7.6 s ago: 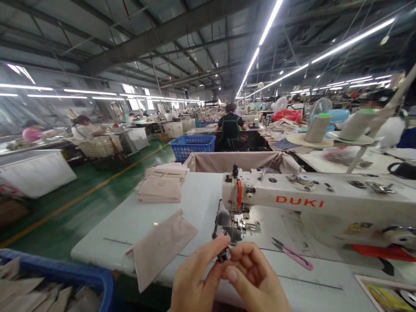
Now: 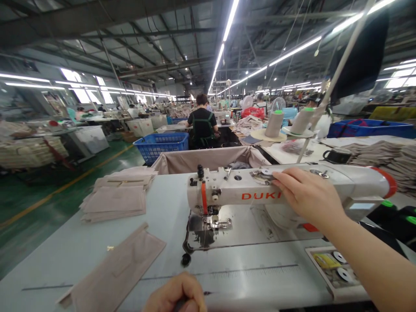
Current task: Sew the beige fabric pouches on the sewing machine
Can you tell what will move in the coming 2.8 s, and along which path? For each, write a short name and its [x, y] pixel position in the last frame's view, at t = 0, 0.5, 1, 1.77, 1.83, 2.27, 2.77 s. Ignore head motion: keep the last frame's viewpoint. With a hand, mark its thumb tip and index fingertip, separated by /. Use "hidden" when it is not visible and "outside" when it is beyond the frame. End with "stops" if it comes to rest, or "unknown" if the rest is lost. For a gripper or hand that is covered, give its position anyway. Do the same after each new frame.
pink thread snips: [231, 271] outside [213, 290] [228, 257] [227, 260] [220, 265] [262, 229]
metal bobbin case: [186, 259] [186, 259] [186, 259] [192, 272] [195, 276] [175, 261] [177, 264]
wound metal bobbin: [267, 173] hidden hidden [192, 272] [195, 276] [175, 260] [178, 263]
right hand: [280, 183]/[276, 176] [201, 289]/[185, 283] unknown

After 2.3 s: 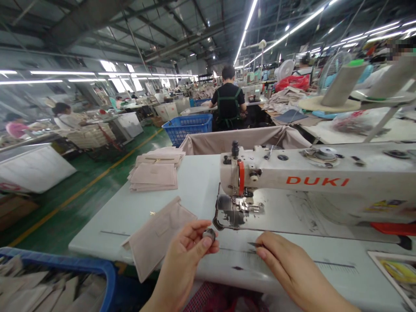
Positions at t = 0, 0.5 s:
pink thread snips: [255, 247] [305, 219]
right hand: [256, 251]/[260, 259] [306, 226]/[310, 231]

